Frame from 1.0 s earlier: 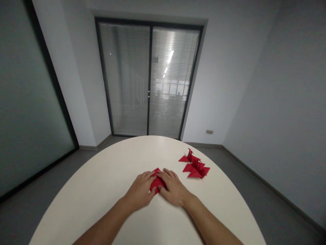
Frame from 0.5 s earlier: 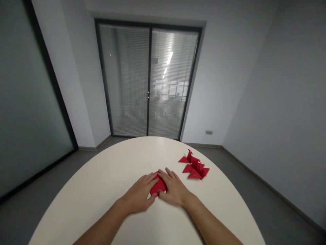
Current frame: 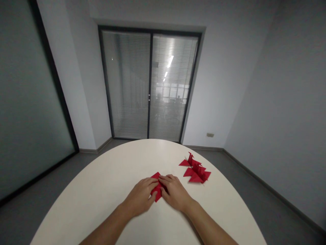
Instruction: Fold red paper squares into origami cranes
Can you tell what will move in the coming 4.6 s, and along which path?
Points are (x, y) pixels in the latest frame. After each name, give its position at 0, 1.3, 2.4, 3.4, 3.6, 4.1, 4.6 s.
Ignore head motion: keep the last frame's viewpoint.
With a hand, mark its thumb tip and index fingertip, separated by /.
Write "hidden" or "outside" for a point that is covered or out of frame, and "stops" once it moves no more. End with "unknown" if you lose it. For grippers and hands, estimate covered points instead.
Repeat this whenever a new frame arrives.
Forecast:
left hand: (155, 193)/(162, 184) (153, 190)/(157, 180) (154, 195)/(158, 184) (155, 193)/(156, 188) (152, 187)/(154, 190) (152, 189)/(159, 187) (153, 192)/(159, 192)
right hand: (163, 189)/(156, 181) (160, 196)/(159, 176) (165, 195)/(159, 186) (164, 186)/(163, 190) (164, 189)/(161, 185) (167, 183)/(163, 181) (161, 190)/(158, 185)

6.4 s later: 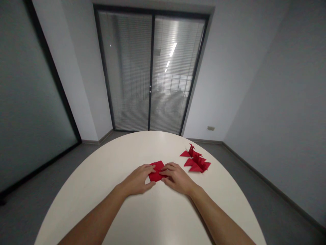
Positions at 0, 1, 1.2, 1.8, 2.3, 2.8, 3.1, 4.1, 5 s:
left hand: (155, 183)/(159, 171) (154, 169)/(157, 171) (153, 170)/(156, 172) (151, 174)/(157, 174) (153, 174)/(157, 174) (154, 176)/(159, 175) (153, 177)/(160, 179) (157, 184)/(162, 171) (158, 183)/(162, 166)
right hand: (162, 178)/(158, 175) (164, 173)/(160, 170) (165, 173)/(159, 170) (167, 177)/(160, 177) (166, 184)/(166, 187) (167, 185)/(169, 189) (164, 180)/(161, 183) (159, 188)/(158, 172) (169, 174)/(163, 168)

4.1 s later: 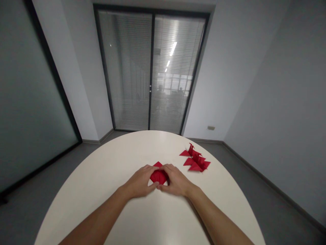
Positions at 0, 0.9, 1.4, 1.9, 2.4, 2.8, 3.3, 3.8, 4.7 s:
left hand: (157, 183)/(161, 171) (158, 182)/(161, 165) (156, 176)/(158, 160) (154, 173)/(156, 159) (153, 169)/(155, 170) (151, 171)/(153, 171) (152, 168)/(153, 169) (154, 168)/(155, 170) (154, 169)/(156, 169)
right hand: (159, 187)/(158, 171) (169, 174)/(163, 167) (170, 177)/(166, 175) (170, 174)/(165, 171) (171, 172)/(169, 171) (170, 170)/(170, 170) (168, 169)/(168, 169) (164, 168)/(164, 166) (166, 165)/(166, 163)

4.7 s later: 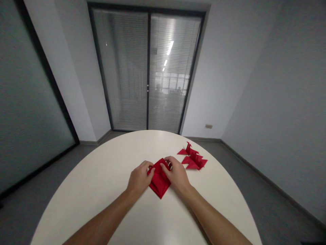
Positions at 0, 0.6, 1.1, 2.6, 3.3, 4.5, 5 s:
partly folded red origami paper: (160, 178) (157, 175) (155, 176) (161, 176) (158, 173) (155, 171) (155, 172)
left hand: (152, 168)/(154, 168) (148, 168)/(151, 164) (148, 167)/(150, 163) (158, 182)/(164, 177) (161, 194)/(162, 176) (153, 179)/(154, 175) (149, 174)/(151, 176)
right hand: (163, 164)/(163, 162) (164, 162)/(163, 164) (165, 180)/(159, 162) (164, 172)/(162, 163) (163, 174)/(160, 163) (161, 178)/(158, 168) (162, 174)/(159, 173)

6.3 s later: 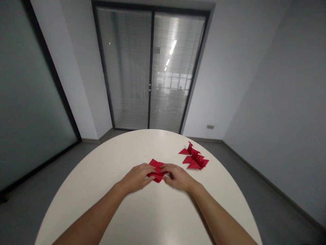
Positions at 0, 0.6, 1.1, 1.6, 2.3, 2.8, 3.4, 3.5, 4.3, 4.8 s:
partly folded red origami paper: (157, 170) (157, 169) (157, 167) (158, 166) (157, 155) (161, 170) (160, 168) (158, 167) (157, 165) (156, 166)
left hand: (154, 178)/(158, 172) (155, 175)/(157, 172) (155, 177)/(157, 173) (152, 171)/(154, 169) (152, 159)/(151, 160) (152, 165)/(149, 156) (152, 175)/(160, 172) (151, 176)/(159, 172) (152, 179)/(157, 170) (151, 169)/(154, 167)
right hand: (165, 178)/(159, 174) (165, 173)/(161, 173) (162, 174)/(158, 173) (165, 169)/(163, 168) (165, 159)/(170, 153) (165, 162)/(162, 162) (164, 171)/(160, 166) (165, 172)/(158, 168) (164, 173)/(161, 175) (162, 175)/(157, 168)

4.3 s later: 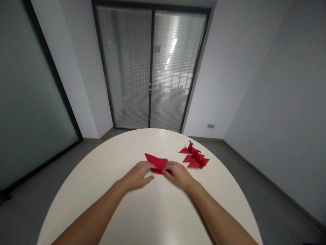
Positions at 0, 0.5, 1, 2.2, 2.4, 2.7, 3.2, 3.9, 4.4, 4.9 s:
left hand: (153, 177)/(158, 168) (152, 167)/(155, 165) (152, 169)/(154, 171) (151, 177)/(159, 170) (150, 179)/(159, 170) (151, 179)/(158, 172) (156, 178)/(162, 172) (156, 175)/(161, 169) (155, 179)/(160, 170) (156, 181)/(161, 170)
right hand: (164, 172)/(161, 173) (162, 174)/(158, 166) (161, 175)/(155, 172) (168, 172)/(158, 170) (165, 171)/(159, 168) (164, 169)/(160, 161) (164, 167)/(163, 169) (159, 176)/(158, 164) (157, 180)/(158, 164) (162, 175)/(158, 165)

